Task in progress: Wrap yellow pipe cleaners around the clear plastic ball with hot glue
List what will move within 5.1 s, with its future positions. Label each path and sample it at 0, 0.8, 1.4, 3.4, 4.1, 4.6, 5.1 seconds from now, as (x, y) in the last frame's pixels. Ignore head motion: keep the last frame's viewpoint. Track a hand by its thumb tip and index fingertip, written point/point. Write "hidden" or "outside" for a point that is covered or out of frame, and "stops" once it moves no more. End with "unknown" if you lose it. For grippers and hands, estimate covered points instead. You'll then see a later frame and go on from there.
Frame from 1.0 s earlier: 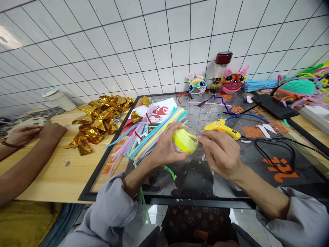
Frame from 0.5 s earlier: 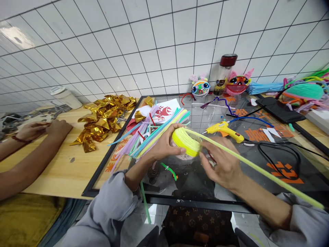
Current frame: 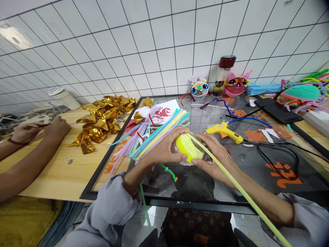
long yellow pipe cleaner: (241, 189) (224, 186) (256, 187) (182, 143) (181, 184) (136, 175) (121, 168)
yellow hot glue gun: (223, 130) (223, 130) (223, 130) (223, 119) (214, 122) stops
left hand: (189, 159)/(191, 134) (194, 166)/(195, 134) (194, 170)/(198, 134) (186, 150)/(184, 130) (189, 163)/(190, 134) (185, 161)/(191, 135) (185, 163)/(193, 136)
right hand: (192, 159)/(193, 137) (197, 153)/(200, 131) (207, 148)/(198, 147) (222, 125)/(226, 121) (216, 130)/(221, 123) stops

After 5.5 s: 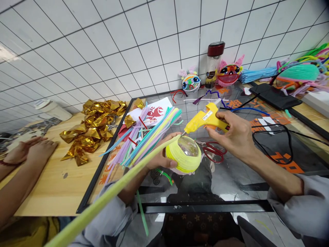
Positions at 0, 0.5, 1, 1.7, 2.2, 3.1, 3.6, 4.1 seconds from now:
long yellow pipe cleaner: (116, 189) (137, 190) (142, 190) (158, 192) (147, 191) (150, 190) (154, 190) (155, 190)

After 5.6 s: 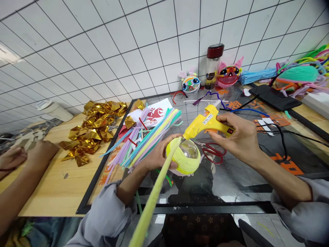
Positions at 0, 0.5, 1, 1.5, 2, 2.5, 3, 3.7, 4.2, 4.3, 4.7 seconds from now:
long yellow pipe cleaner: (154, 192) (159, 193) (158, 193) (155, 192) (154, 193) (156, 193) (159, 193) (161, 193) (162, 192) (164, 191) (174, 189)
yellow hot glue gun: (207, 121) (207, 121) (208, 121) (208, 121) (207, 122) (208, 121) (207, 122) (207, 122) (208, 122) (208, 122) (214, 121)
right hand: (209, 130)/(212, 124) (210, 129)/(214, 124) (210, 127)/(215, 123) (209, 130)/(214, 124) (209, 131)/(213, 126) (210, 128)/(215, 124) (209, 130)/(215, 125) (210, 129)/(215, 125) (210, 128)/(215, 125) (209, 130)/(214, 126) (216, 127)/(219, 122)

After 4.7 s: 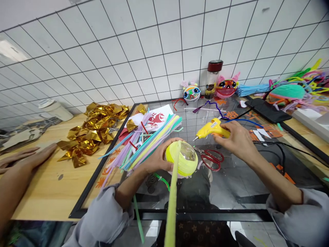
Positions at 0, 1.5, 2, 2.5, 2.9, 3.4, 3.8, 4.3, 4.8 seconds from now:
long yellow pipe cleaner: (173, 193) (241, 170) (241, 180) (243, 183) (242, 181) stops
left hand: (179, 171)/(185, 143) (185, 173)/(181, 140) (184, 175)/(182, 141) (184, 177)/(182, 144) (185, 177)/(182, 146) (185, 177)/(184, 147) (184, 178)/(183, 148) (184, 180)/(184, 149) (184, 181)/(185, 149)
right hand: (215, 135)/(217, 130) (201, 152)/(187, 155) (201, 155)/(184, 163) (199, 158)/(188, 166) (197, 159)/(187, 165) (197, 160)/(188, 164) (196, 159)/(187, 164) (194, 161)/(189, 166) (194, 162)/(189, 166)

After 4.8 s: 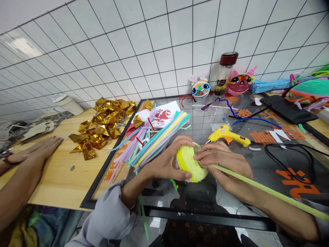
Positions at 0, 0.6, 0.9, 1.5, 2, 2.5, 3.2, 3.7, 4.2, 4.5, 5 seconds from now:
long yellow pipe cleaner: (262, 187) (263, 185) (263, 196) (262, 184) (264, 181) (262, 188) (260, 192) (261, 194) (259, 196) (245, 217) (232, 217)
left hand: (193, 182)/(195, 149) (193, 180)/(195, 151) (192, 177)/(195, 152) (190, 175)/(194, 152) (190, 175)/(194, 152) (190, 175)/(194, 152) (190, 176)/(193, 153) (190, 177)/(194, 155) (189, 177)/(192, 154) stops
right hand: (204, 163)/(200, 167) (204, 162)/(198, 166) (204, 166)/(199, 165) (204, 161)/(197, 164) (203, 159)/(198, 163) (201, 163)/(198, 165) (201, 164)/(197, 168) (201, 166)/(197, 169) (200, 168)/(198, 169) (212, 156)/(199, 155) (205, 149)/(193, 146)

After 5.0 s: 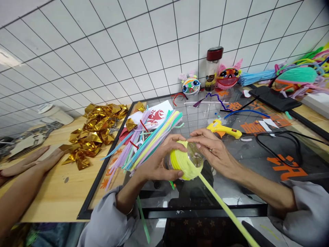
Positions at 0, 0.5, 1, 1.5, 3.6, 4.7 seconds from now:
long yellow pipe cleaner: (226, 209) (221, 211) (222, 211) (217, 209) (242, 203) (254, 186)
left hand: (185, 177)/(187, 154) (185, 179)/(188, 155) (186, 178)/(188, 154) (185, 178)/(188, 154) (185, 169)/(185, 146) (185, 170)/(184, 146)

